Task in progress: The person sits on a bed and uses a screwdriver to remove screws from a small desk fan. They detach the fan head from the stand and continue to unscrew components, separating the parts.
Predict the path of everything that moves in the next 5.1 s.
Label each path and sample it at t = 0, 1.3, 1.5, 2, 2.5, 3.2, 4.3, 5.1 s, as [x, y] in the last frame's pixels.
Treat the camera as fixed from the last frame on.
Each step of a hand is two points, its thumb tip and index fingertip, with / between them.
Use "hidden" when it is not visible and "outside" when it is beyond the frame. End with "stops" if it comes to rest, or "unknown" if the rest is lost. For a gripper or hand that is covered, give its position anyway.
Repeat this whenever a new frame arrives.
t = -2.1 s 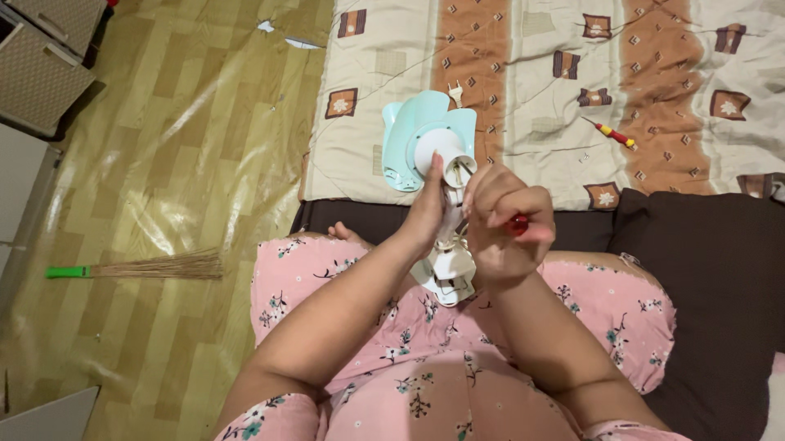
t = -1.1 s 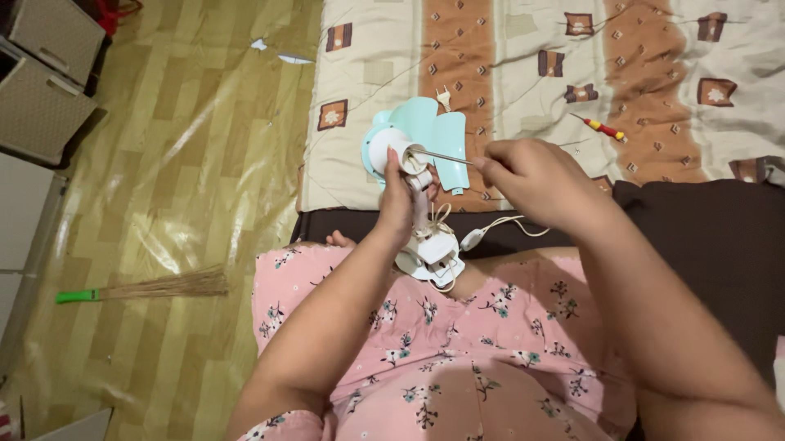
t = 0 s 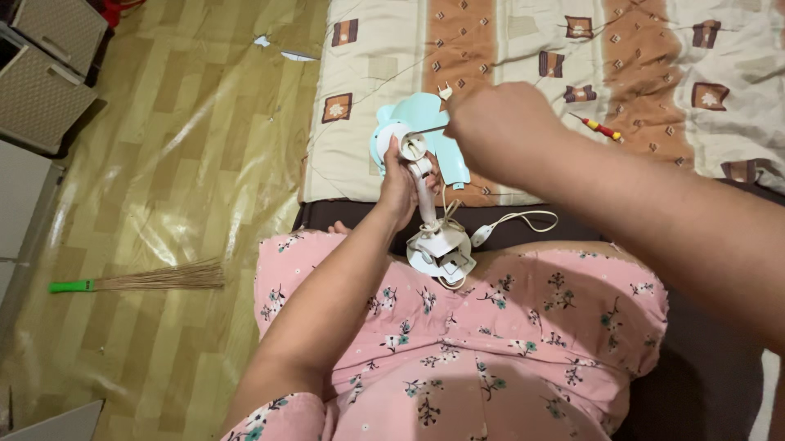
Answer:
long screwdriver with red handle: [446, 127] [446, 128] [446, 130] [470, 157] [441, 165] [450, 148] [475, 154] [470, 170]
left hand: [391, 136]/[430, 168] [393, 135]/[433, 164] [393, 134]/[433, 163] [396, 135]/[439, 155] [397, 137]/[439, 140] [410, 143]/[447, 151] [388, 141]/[430, 164] [392, 141]/[435, 167]
right hand: [457, 137]/[468, 126] [463, 129]/[463, 113] [474, 135]/[465, 118] [439, 156]/[434, 148] [415, 148]/[417, 130] [426, 138]/[431, 133] [481, 167]/[479, 155] [477, 177]/[477, 172]

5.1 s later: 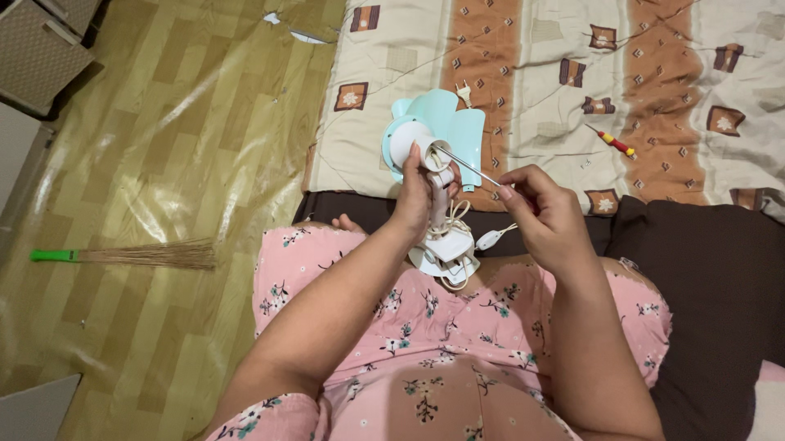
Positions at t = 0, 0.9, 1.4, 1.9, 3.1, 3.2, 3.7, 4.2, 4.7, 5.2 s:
long screwdriver with red handle: [495, 184] [485, 148] [499, 160] [509, 154] [522, 165] [516, 166] [458, 158] [537, 130] [539, 149] [535, 128]
left hand: [413, 145]/[455, 176] [424, 146]/[459, 177] [424, 148]/[459, 166] [425, 147]/[458, 177] [423, 143]/[459, 175] [422, 145]/[459, 171] [420, 151]/[453, 156] [414, 142]/[452, 173] stops
right hand: [502, 192]/[502, 187] [520, 160]/[507, 141] [517, 172]/[530, 157] [522, 166]/[527, 146] [523, 175]/[539, 161] [508, 177]/[514, 168] [445, 156]/[449, 146] [517, 141]/[522, 138] [524, 156]/[528, 158] [521, 135]/[520, 132]

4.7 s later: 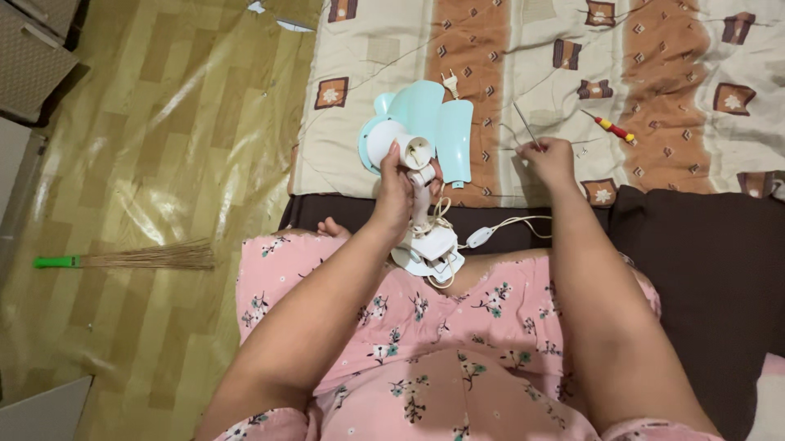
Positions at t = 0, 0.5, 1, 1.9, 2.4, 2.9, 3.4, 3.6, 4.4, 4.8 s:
white and mint clip-on desk fan: [420, 196] [424, 195] [421, 198] [450, 211] [459, 224] [459, 216] [460, 211] [449, 202] [410, 187] [403, 183]
long screwdriver with red handle: [535, 141] [529, 120] [526, 128] [515, 156] [519, 187] [510, 162] [505, 149] [506, 135] [503, 151] [483, 164]
left hand: [392, 144]/[436, 176] [398, 144]/[439, 174] [389, 147]/[438, 180] [446, 235]/[455, 255] [454, 261]/[456, 262] [452, 228]/[450, 268] [456, 198]/[466, 241] [451, 181]/[465, 230] [362, 135]/[431, 177] [373, 145]/[422, 168]
right hand: [519, 149]/[523, 150] [514, 127]/[514, 124] [522, 117]/[528, 133] [510, 166]/[464, 145] [513, 234]/[457, 181] [531, 188]/[448, 169] [516, 160]/[454, 165] [509, 134]/[468, 160] [478, 167]/[464, 160] [479, 177]/[483, 158]

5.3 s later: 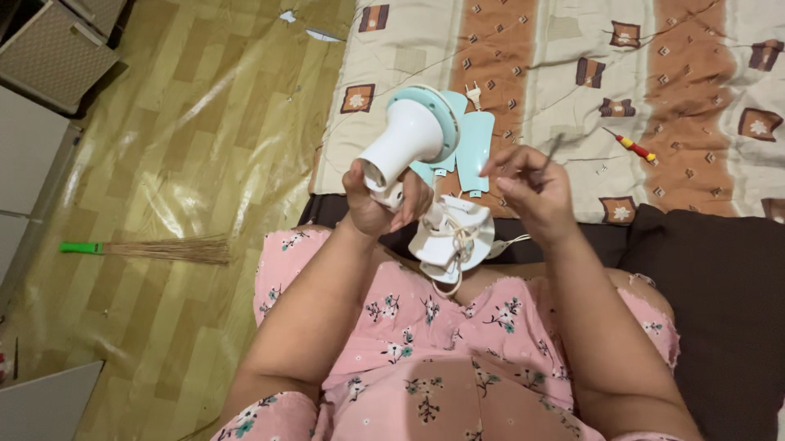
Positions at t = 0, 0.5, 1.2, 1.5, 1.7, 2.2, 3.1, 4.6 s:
white and mint clip-on desk fan: [420, 181] [445, 213] [459, 208] [460, 208] [459, 209] [443, 220] [453, 217] [451, 236]
long screwdriver with red handle: [542, 169] [519, 179] [554, 210] [552, 219] [537, 233] [527, 232] [515, 234] [539, 223]
left hand: [343, 166]/[396, 217] [361, 162]/[460, 179] [406, 229]/[439, 217] [390, 219]/[434, 223] [380, 203]/[438, 221] [355, 165]/[412, 189] [384, 181]/[427, 221] [383, 171]/[436, 215]
right hand: [503, 181]/[512, 177] [481, 222]/[471, 137] [494, 245]/[509, 159] [493, 255]/[511, 161] [488, 258]/[504, 162] [485, 257]/[495, 160] [471, 265]/[483, 158] [508, 262]/[499, 206]

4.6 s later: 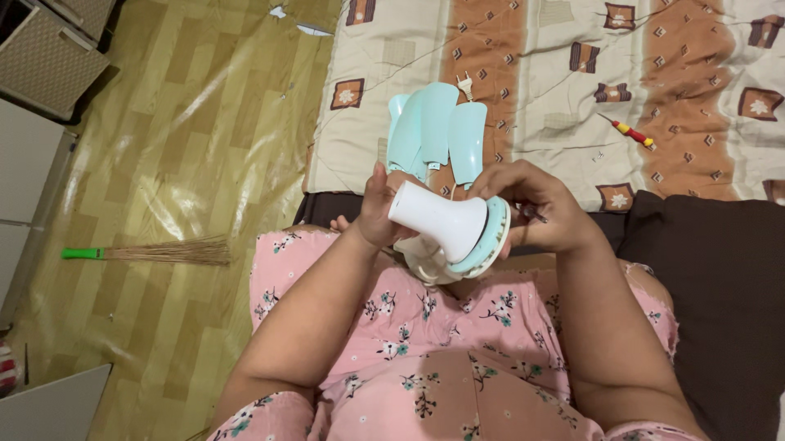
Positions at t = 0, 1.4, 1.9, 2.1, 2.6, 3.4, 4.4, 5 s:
white and mint clip-on desk fan: [444, 230] [445, 192] [458, 208] [457, 209] [449, 210] [449, 211] [458, 200] [451, 216]
long screwdriver with red handle: [531, 213] [489, 183] [482, 205] [483, 215] [480, 224] [479, 229] hidden hidden
left hand: [373, 167]/[429, 209] [445, 214]/[445, 144] [457, 222]/[471, 152] [453, 228]/[468, 155] [447, 240]/[471, 159] [453, 246]/[478, 167] [481, 227]/[452, 144] [444, 184]/[453, 167]
right hand: [500, 255]/[490, 198] [468, 200]/[469, 147] [446, 227]/[474, 147] [444, 235]/[475, 140] [448, 249]/[472, 141] [455, 247]/[472, 146] [472, 195]/[465, 157] [483, 181]/[472, 166]

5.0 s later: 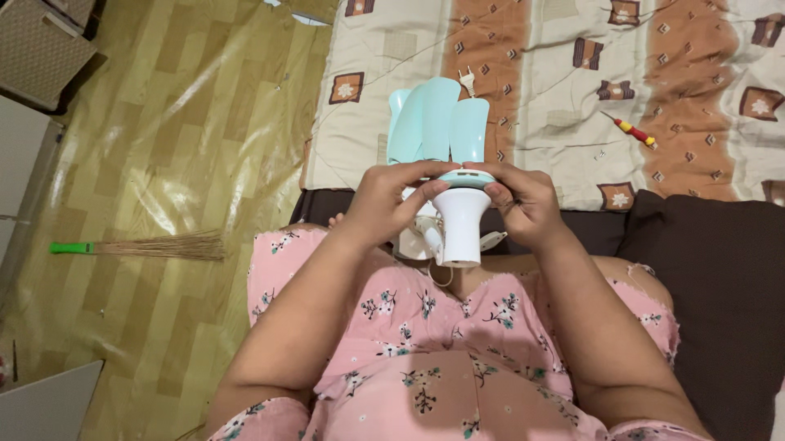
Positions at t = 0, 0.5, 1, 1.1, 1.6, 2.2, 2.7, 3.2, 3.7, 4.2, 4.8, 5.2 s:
white and mint clip-on desk fan: [451, 218] [454, 214] [474, 184] [468, 177] [392, 164] [378, 156] [383, 174] [359, 173] [350, 143] [356, 123] [365, 152] [364, 155]
long screwdriver with red handle: hidden hidden [569, 137] [557, 128] [509, 170] [473, 173] [481, 151] [558, 128] [520, 144] [408, 208] [597, 112] [562, 211]
left hand: [445, 185]/[454, 168] [448, 183]/[452, 160] [482, 241]/[484, 190] [475, 209]/[478, 182] [313, 128]/[365, 123] [321, 117]/[342, 117] [321, 120]/[351, 130] [264, 126]/[301, 127] [239, 114]/[267, 107] [264, 114]/[293, 106] [277, 107]/[309, 110] [261, 110]/[296, 109]
right hand: [484, 183]/[472, 167] [493, 173]/[478, 162] [528, 125]/[515, 117] [519, 124]/[507, 117] [478, 182]/[482, 170] [470, 185]/[469, 170] [469, 169]/[470, 165] [546, 137]/[548, 139] [506, 158]/[504, 156] [431, 204]/[404, 194] [566, 118]/[564, 118] [542, 226]/[536, 212]

